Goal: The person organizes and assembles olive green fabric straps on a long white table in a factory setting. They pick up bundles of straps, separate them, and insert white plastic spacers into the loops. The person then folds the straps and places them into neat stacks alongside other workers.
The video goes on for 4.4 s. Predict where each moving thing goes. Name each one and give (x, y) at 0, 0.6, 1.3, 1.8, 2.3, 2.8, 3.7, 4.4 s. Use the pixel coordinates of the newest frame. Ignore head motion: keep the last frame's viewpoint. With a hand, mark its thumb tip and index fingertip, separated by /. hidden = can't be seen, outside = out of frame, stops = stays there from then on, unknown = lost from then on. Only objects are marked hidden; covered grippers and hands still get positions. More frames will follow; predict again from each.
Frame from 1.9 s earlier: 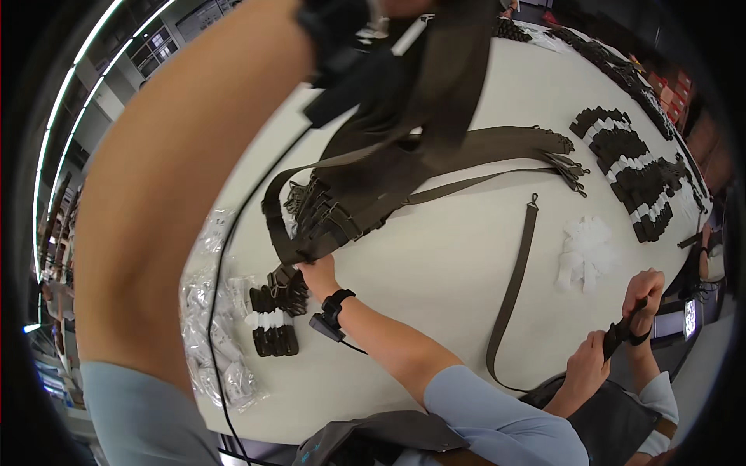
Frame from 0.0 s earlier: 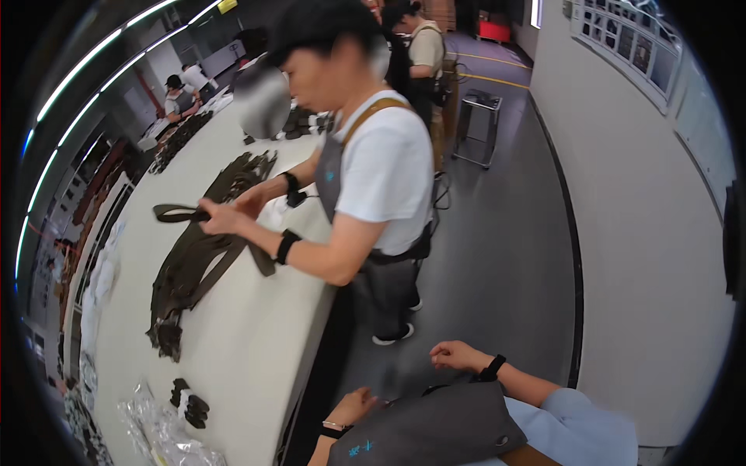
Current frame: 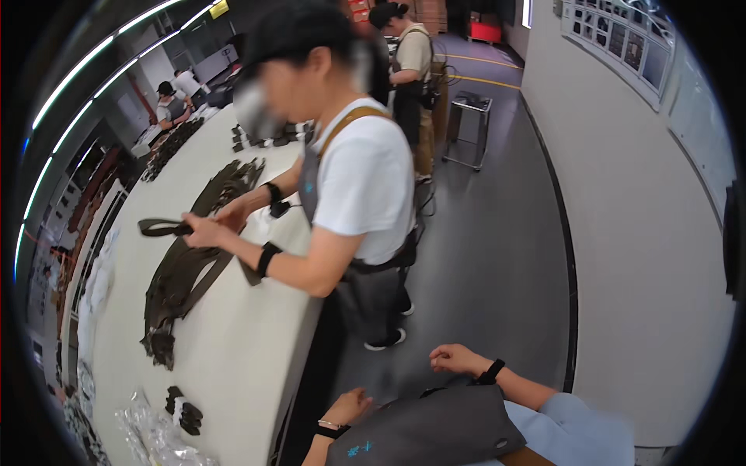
left hand: (372, 399)/(363, 391) (421, 350)/(413, 353) (468, 195)/(464, 198) (492, 179)/(491, 186) (491, 154)/(491, 158) (498, 127)/(498, 131) (469, 88)/(469, 92) (460, 71)/(461, 73)
right hand: (434, 361)/(432, 359) (555, 290)/(550, 291) (574, 206)/(571, 211) (565, 127)/(564, 131) (532, 100)/(531, 105) (527, 89)/(526, 92) (516, 78)/(515, 79) (488, 63)/(489, 64)

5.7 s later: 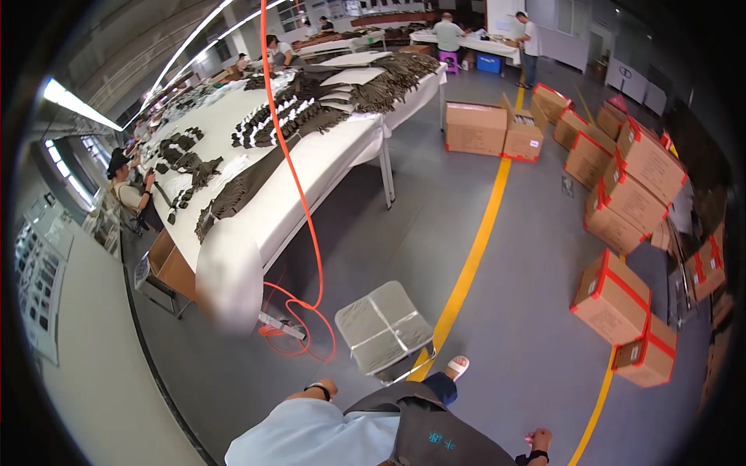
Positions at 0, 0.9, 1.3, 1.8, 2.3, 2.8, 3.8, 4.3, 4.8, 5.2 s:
grey cardboard sheet: (350, 64) (350, 64) (350, 64) (350, 64) (350, 64) (350, 64) (313, 45) (324, 32) (334, 28) (343, 47)
left hand: (337, 394)/(336, 397) (424, 333)/(423, 339) (452, 342)/(452, 348) (384, 271)/(383, 278) (331, 173)/(331, 174) (327, 178)/(315, 178) (334, 167)/(320, 171) (331, 171)/(318, 175) stops
right hand: (539, 430)/(535, 430) (526, 249)/(527, 252) (496, 226)/(497, 228) (437, 181)/(436, 184) (415, 109)/(416, 112) (356, 76)/(354, 77) (311, 52)/(311, 53) (338, 15)/(338, 17) (357, 29)/(353, 28) (378, 55)/(370, 56)

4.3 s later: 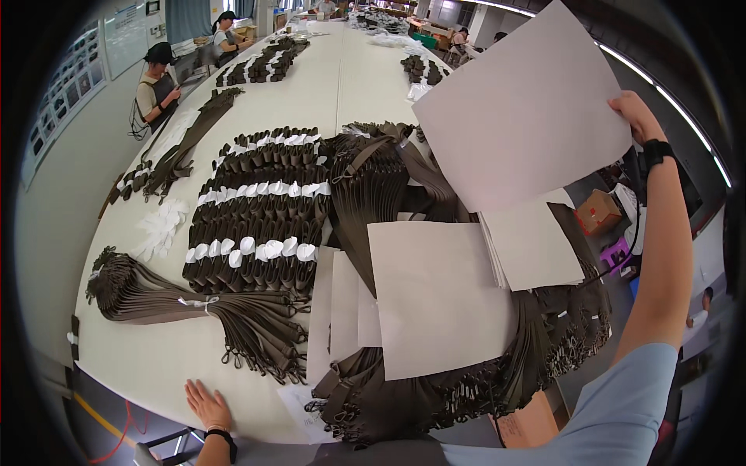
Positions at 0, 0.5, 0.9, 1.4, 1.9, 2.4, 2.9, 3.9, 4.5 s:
grey cardboard sheet: (522, 111) (550, 141) (514, 213) (488, 205) stops
tied bundle of olive straps: (429, 172) (429, 172) (429, 172) (429, 172) (389, 148) (401, 144) (349, 187) (384, 154) (395, 169)
right hand: (609, 100)/(604, 103) (608, 181)/(602, 165) (569, 267)/(557, 250) (508, 186)/(499, 171) (394, 150)/(408, 140) (419, 98)/(412, 101) (381, 196)/(367, 184) (381, 134)/(383, 134) (408, 113)/(408, 117)

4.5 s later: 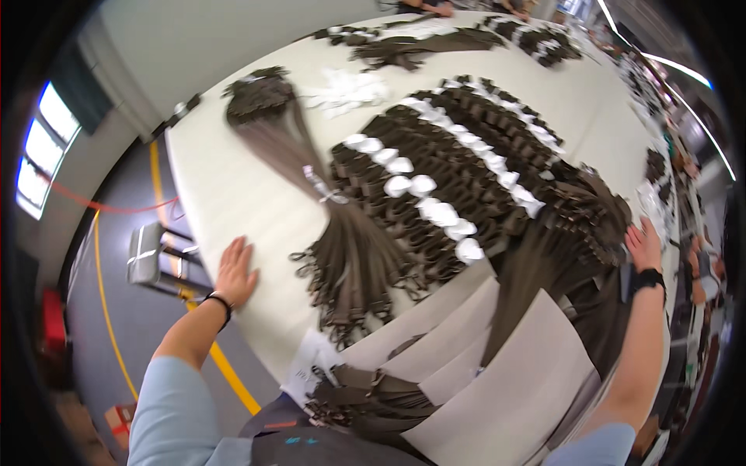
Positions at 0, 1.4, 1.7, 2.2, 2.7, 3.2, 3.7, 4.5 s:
fanned bundle of olive straps with hooks: (291, 151) (272, 145) (273, 140) (264, 124) (282, 149) (245, 115) (249, 106) (273, 134)
clear plastic tie strip: (323, 189) (323, 189) (337, 204) (326, 202) (268, 31) (247, 112) (241, 159) (241, 159)
clear plastic tie strip: (247, 79) (247, 79) (247, 79) (247, 79) (247, 79) (247, 79) (263, 90) (242, 84)
left hand: (253, 274)/(247, 247) (260, 225)/(270, 218) (325, 210)/(331, 198) (319, 189)/(306, 188) (211, 29)/(216, 27) (234, 79)/(236, 79) (259, 93)/(260, 89) (242, 63)/(247, 65)
right hand: (645, 213)/(639, 214) (345, 225)/(363, 213) (345, 234)/(362, 218) (350, 236)/(362, 228) (355, 237)/(369, 227) (308, 185)/(323, 170) (267, 173)/(306, 146) (286, 181)/(311, 155)

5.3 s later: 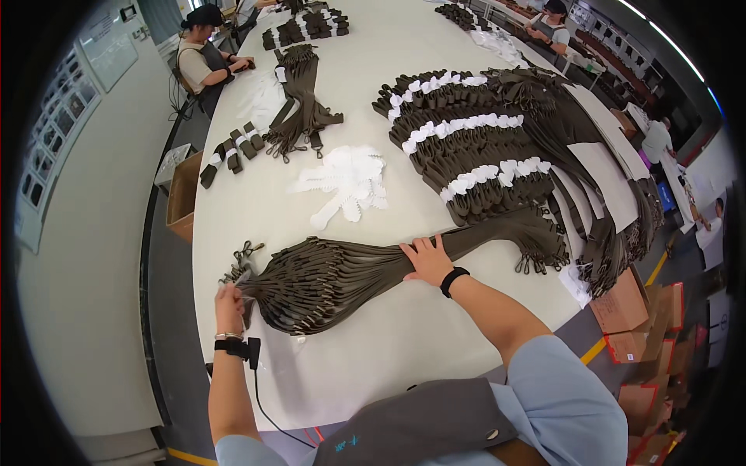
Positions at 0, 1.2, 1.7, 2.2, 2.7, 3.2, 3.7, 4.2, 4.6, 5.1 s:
fanned bundle of olive straps with hooks: (367, 270) (380, 256) stops
clear plastic tie strip: (300, 339) (360, 308) (363, 299) (369, 312) (377, 328) (372, 298) (382, 312) (392, 318) (397, 322) (388, 321)
clear plastic tie strip: (238, 283) (399, 329) (410, 312) (417, 337) (418, 354) (408, 321) (410, 338) (417, 349) (421, 352) (412, 351)
left hand: (232, 282)/(235, 293) (373, 335)/(377, 338) (407, 336)/(401, 324) (375, 329)/(375, 322) (398, 334)/(402, 327) (397, 325)/(405, 325) (402, 330)/(402, 331) (410, 352)/(408, 336) (407, 358)/(411, 346) (409, 356)/(408, 350)
right hand: (406, 279)/(403, 244) (399, 253)/(405, 280) (401, 257)/(400, 269) (422, 331)/(409, 341) (428, 353)/(411, 352) (411, 320)/(409, 320) (411, 334)/(414, 334) (408, 328)/(413, 335) (405, 334)/(402, 339) (403, 342)/(402, 344)

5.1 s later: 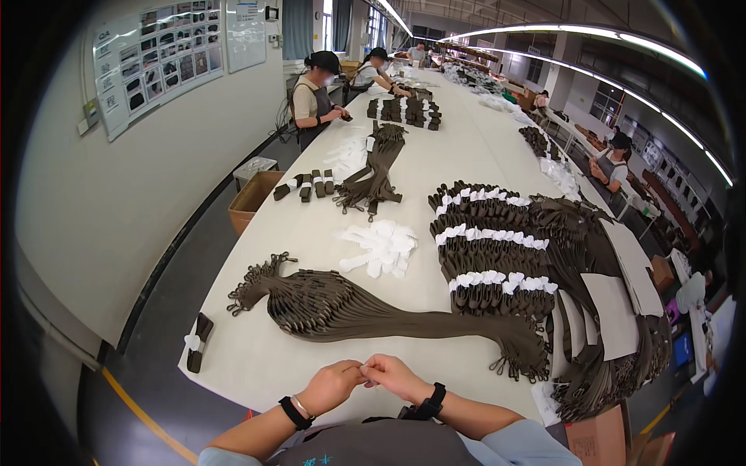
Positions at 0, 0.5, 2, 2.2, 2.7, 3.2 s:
clear plastic tie strip: (364, 373) (361, 371) (320, 360) (293, 352) (263, 297) (233, 185)
clear plastic tie strip: (364, 373) (361, 371) (320, 360) (293, 352) (263, 297) (233, 185)
left hand: (361, 380)/(362, 375) (362, 375)/(355, 362) (324, 365)/(327, 368) (295, 354)/(300, 352) (255, 400)/(241, 370) (250, 389)/(247, 372)
right hand: (362, 369)/(361, 373) (364, 371)/(359, 368) (332, 370)/(324, 360) (306, 355)/(299, 349) (263, 297)/(266, 300) (261, 207)/(268, 207)

